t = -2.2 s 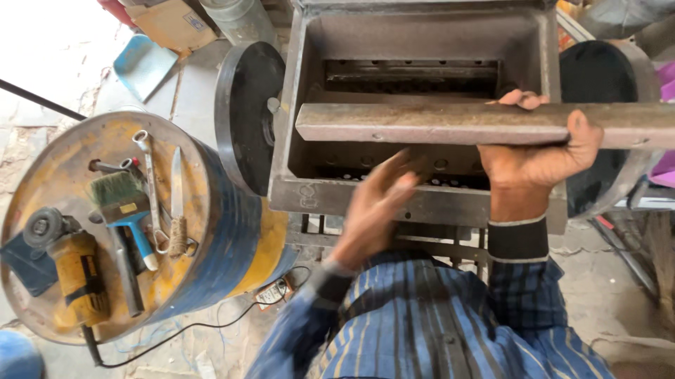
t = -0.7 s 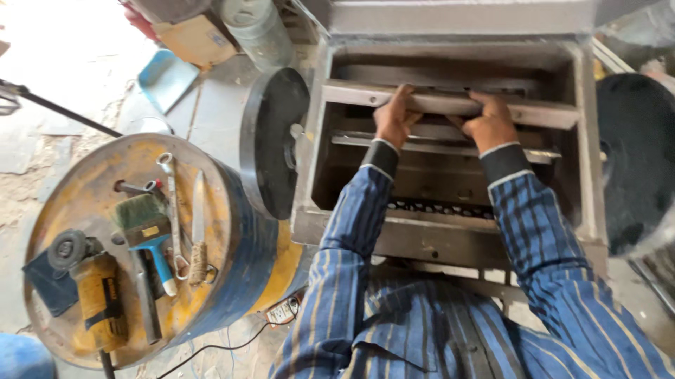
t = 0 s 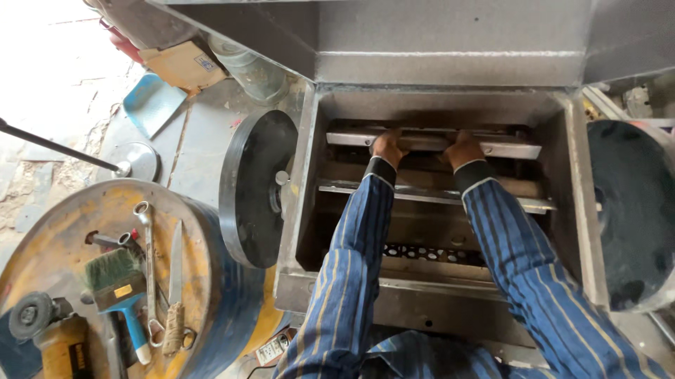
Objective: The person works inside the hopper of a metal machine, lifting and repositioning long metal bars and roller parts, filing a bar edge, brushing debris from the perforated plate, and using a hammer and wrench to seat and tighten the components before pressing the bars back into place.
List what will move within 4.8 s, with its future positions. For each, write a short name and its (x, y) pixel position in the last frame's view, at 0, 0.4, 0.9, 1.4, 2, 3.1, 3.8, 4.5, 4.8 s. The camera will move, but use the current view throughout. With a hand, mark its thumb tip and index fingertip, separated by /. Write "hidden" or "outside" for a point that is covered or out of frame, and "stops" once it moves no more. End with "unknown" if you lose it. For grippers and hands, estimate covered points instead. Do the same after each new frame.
long steel bar with holes: (432, 143) (427, 141) (427, 142) (426, 143) (425, 143) (426, 141) (429, 139) (411, 142) (411, 142)
left hand: (424, 136)/(410, 110) (416, 134)/(403, 117) (400, 119)/(395, 115) (416, 136)/(405, 120) (401, 127)/(401, 127) (401, 123)/(399, 115) (394, 135)/(389, 134) (473, 178)/(479, 176) (406, 260)/(384, 226)
right hand: (429, 153)/(445, 133) (419, 152)/(436, 133) (418, 150)/(431, 133) (440, 127)/(442, 121) (436, 129)/(433, 133) (458, 120)/(445, 115) (444, 136)/(477, 115) (477, 214)/(452, 187) (397, 211)/(360, 213)

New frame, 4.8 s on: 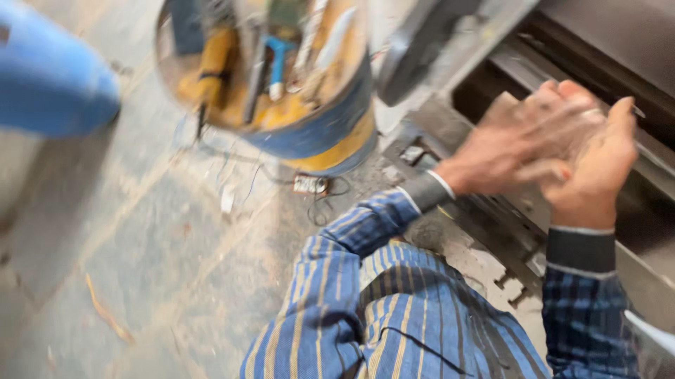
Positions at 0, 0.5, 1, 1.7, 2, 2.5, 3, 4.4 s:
steel hammer: (256, 68) (256, 68) (252, 19) (618, 114) outside (648, 131) (644, 128) (663, 121)
left hand: (553, 166)/(569, 120) (267, 91)/(251, 91) (270, 49)/(264, 60) (544, 172)/(547, 168) (571, 205)/(562, 199) (583, 237)/(575, 226) (604, 214)/(608, 207) (532, 65)/(549, 57)
right hand: (622, 100)/(570, 89) (396, 113)/(392, 112) (358, 141)/(354, 125) (618, 87)/(606, 109) outside (631, 145)/(652, 123) (637, 147)/(666, 141) (647, 135)/outside

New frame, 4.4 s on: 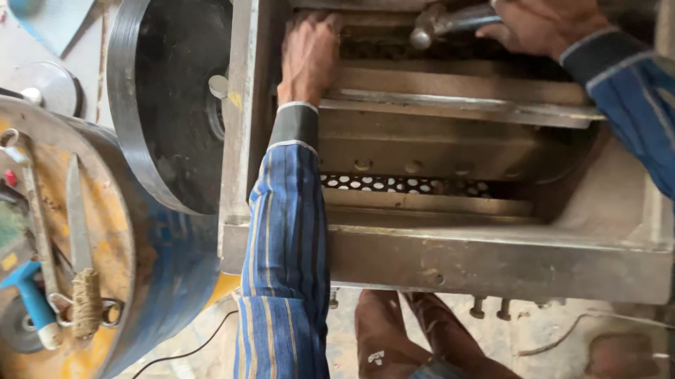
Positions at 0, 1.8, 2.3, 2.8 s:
steel hammer: (490, 17) (507, 33) (497, 31) (487, 29)
left hand: (329, 40)/(338, 21) (346, 55)/(338, 48) (331, 58)/(322, 41) (312, 50)/(304, 34)
right hand: (486, 38)/(518, 16) (499, 53)/(532, 32) unknown

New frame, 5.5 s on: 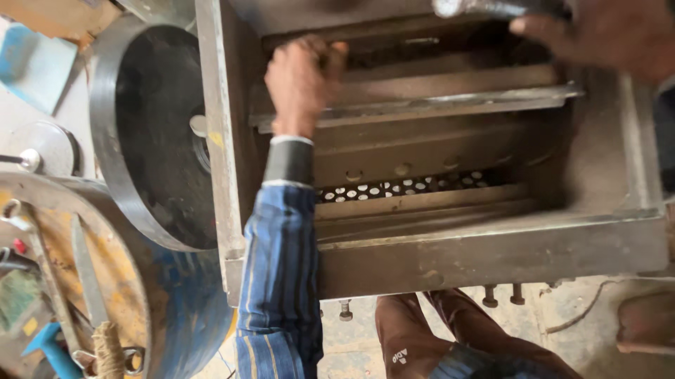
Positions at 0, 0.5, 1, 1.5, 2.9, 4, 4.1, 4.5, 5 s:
steel hammer: (517, 6) (462, 31) (360, 40) (356, 62) (347, 55) (343, 56) (343, 56) (346, 56) (348, 60)
left hand: (340, 52)/(328, 61) (446, 59)/(435, 50) (386, 52)/(378, 20) (376, 73)/(369, 52) (372, 63)/(359, 37) (367, 64)/(353, 39) (369, 68)/(354, 40) (369, 66)/(359, 41) (374, 73)/(362, 49)
right hand: (522, 38)/(551, 18) (422, 91)/(413, 89) (534, 46)/(540, 30) (485, 51)/(493, 39) (565, 53)/(557, 53) (584, 49)/(582, 45) unknown

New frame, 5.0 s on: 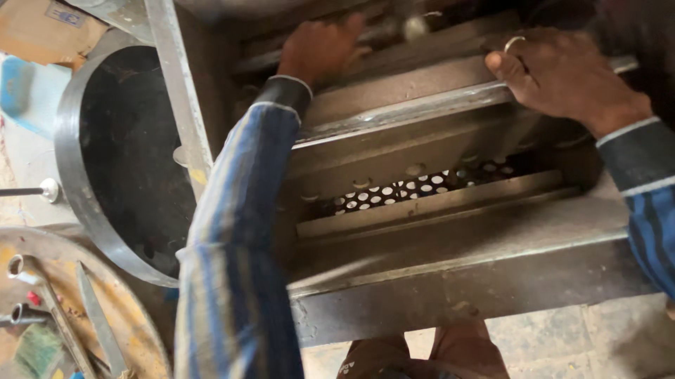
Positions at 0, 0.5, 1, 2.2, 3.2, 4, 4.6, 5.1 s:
steel hammer: (343, 42) (360, 44) (347, 43) (356, 43) (271, 42) (459, 86) outside (397, 0)
left hand: (374, 53)/(357, 26) (377, 56)/(357, 30) (372, 55)/(355, 21) (375, 53)/(360, 26) (288, 77)/(234, 7) (420, 88)/(422, 59) (232, 38)/(232, 30) (208, 66)/(218, 88)
right hand: (498, 60)/(516, 67) (545, 1)/(544, 13) outside/(560, 0) outside/(585, 11) outside (443, 123)/(439, 110) (396, 24)/outside (387, 23)/outside

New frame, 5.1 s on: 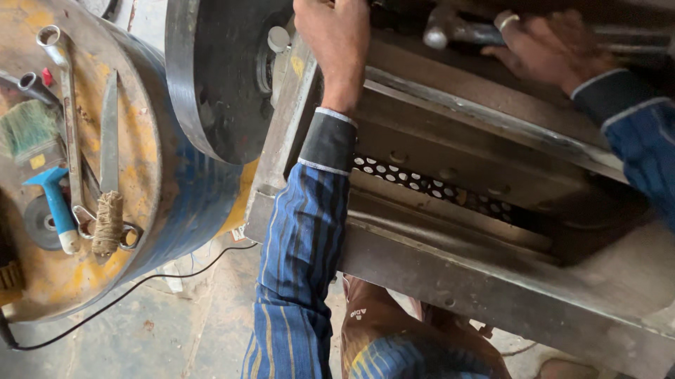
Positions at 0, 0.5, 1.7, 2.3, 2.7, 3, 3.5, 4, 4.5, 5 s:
long steel bar with holes: (506, 8) (506, 8) (506, 8) (506, 8) (506, 8) (506, 8) (506, 8) (506, 8) (506, 8) (545, 31)
steel hammer: (522, 37) (565, 49) (595, 66) (400, 242) (336, 222) (261, 202) (24, 182) (37, 196) (50, 199) (51, 236)
left hand: outside/(338, 10) outside outside/(385, 8) (413, 189)/(408, 191) (351, 163)/(343, 167) (293, 153)/(275, 153) (88, 149)/(80, 149) (61, 153)/(36, 164) (51, 161)/outside outside
right hand: (501, 51)/(517, 29) (551, 67)/(557, 49) (569, 82)/(594, 52) (399, 242)/(387, 218) (346, 266)/(355, 235) (347, 259)/(349, 239) (304, 227)/(297, 209) (546, 157)/(535, 154) outside (556, 44)/(604, 25)

